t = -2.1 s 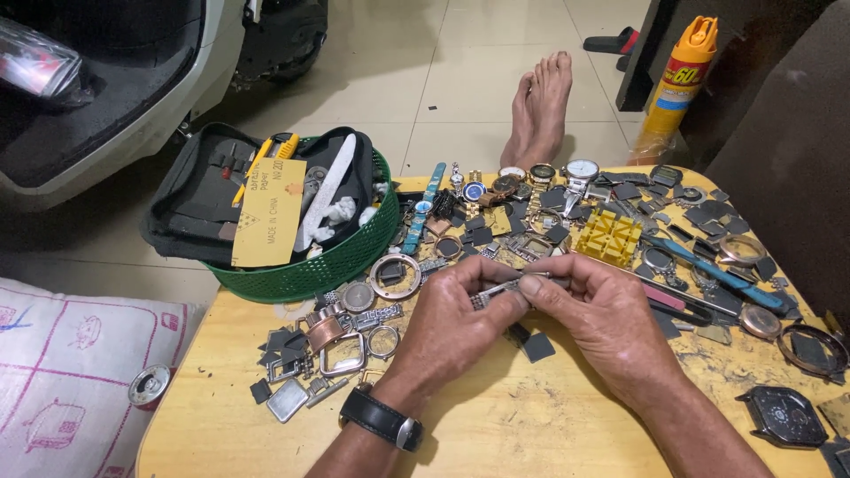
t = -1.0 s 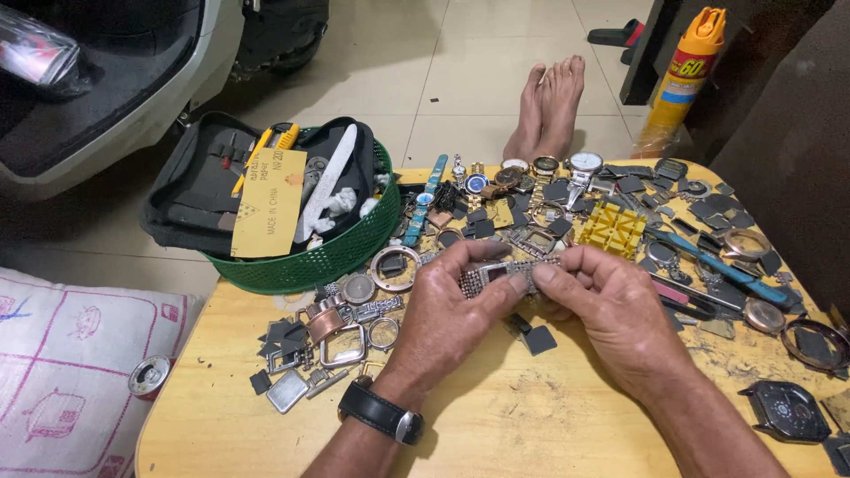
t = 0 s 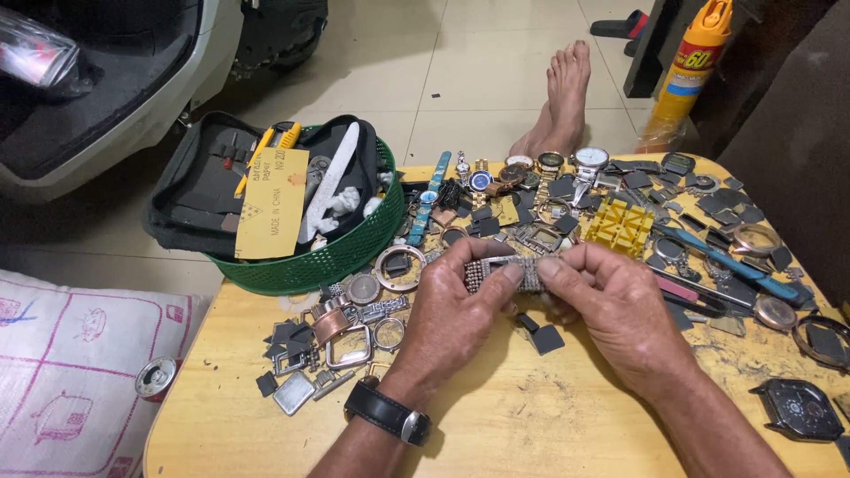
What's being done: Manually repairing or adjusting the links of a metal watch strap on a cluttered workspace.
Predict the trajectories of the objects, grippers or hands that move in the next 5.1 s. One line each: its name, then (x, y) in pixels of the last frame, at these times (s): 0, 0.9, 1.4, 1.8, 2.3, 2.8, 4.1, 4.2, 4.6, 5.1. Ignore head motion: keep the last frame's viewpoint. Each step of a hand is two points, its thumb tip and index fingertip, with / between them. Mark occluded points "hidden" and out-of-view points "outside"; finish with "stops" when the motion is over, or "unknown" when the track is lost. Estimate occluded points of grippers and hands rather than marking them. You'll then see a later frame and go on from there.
left hand: (514, 276)/(508, 255) (514, 277)/(510, 259) (518, 279)/(515, 266) (515, 278)/(517, 269) (510, 276)/(510, 266) (511, 274)/(515, 265) (511, 274)/(510, 264) (517, 279)/(516, 271) (514, 277)/(513, 269) (513, 288)/(518, 258)

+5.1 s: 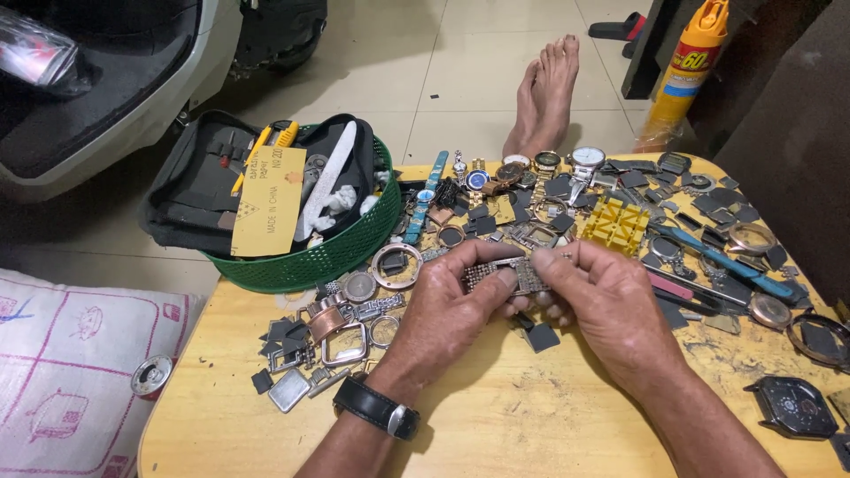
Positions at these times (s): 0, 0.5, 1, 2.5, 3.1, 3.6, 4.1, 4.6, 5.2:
silver metal link watch strap: (513, 272) (519, 274) (524, 263) (519, 271) (520, 264) (521, 272) (532, 294) (527, 289) (532, 294)
left hand: (509, 284)/(514, 254) (511, 279)/(515, 270) (510, 269)/(513, 270) (513, 267)/(517, 271) (504, 261)/(511, 271) (508, 265)/(513, 273) (525, 283)/(523, 287) (515, 280)/(516, 288) (518, 285)/(516, 300)
right hand: (545, 264)/(542, 277) (540, 280)/(539, 259) (549, 279)/(553, 233) (536, 274)/(538, 273) (550, 263)/(554, 264) (552, 259)/(558, 270) (557, 258)/(552, 252) (550, 271)/(554, 237) (549, 267)/(553, 243)

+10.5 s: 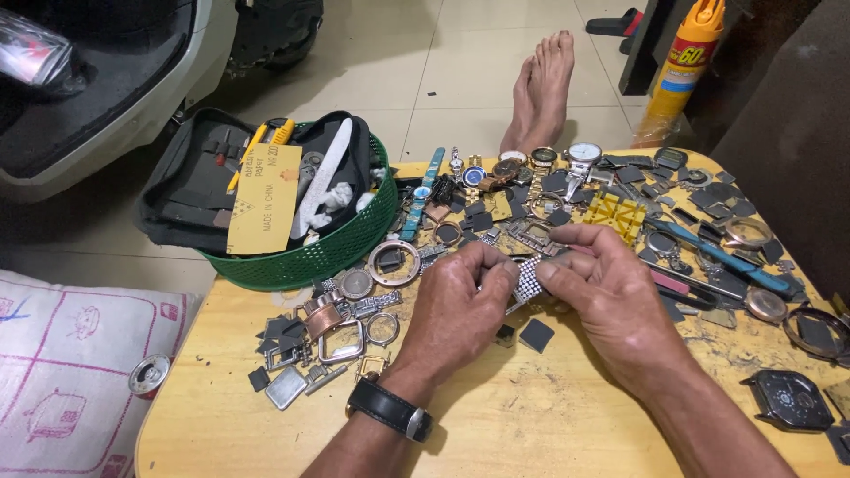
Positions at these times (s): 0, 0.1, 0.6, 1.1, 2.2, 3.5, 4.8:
silver metal link watch strap: (525, 281) (529, 284) (522, 287) (528, 279) (523, 283) (520, 283) (542, 289)
left hand: (510, 279)/(513, 289) (509, 279)/(512, 288) (504, 277)/(514, 285) (498, 270)/(513, 275) (498, 269)/(514, 279) (497, 269)/(512, 282) (515, 286)/(526, 300)
right hand: (542, 272)/(557, 237) (543, 270)/(555, 239) (539, 259)/(550, 239) (540, 251)/(554, 233) (538, 262)/(548, 247) (532, 267)/(549, 243) (546, 258)/(548, 242)

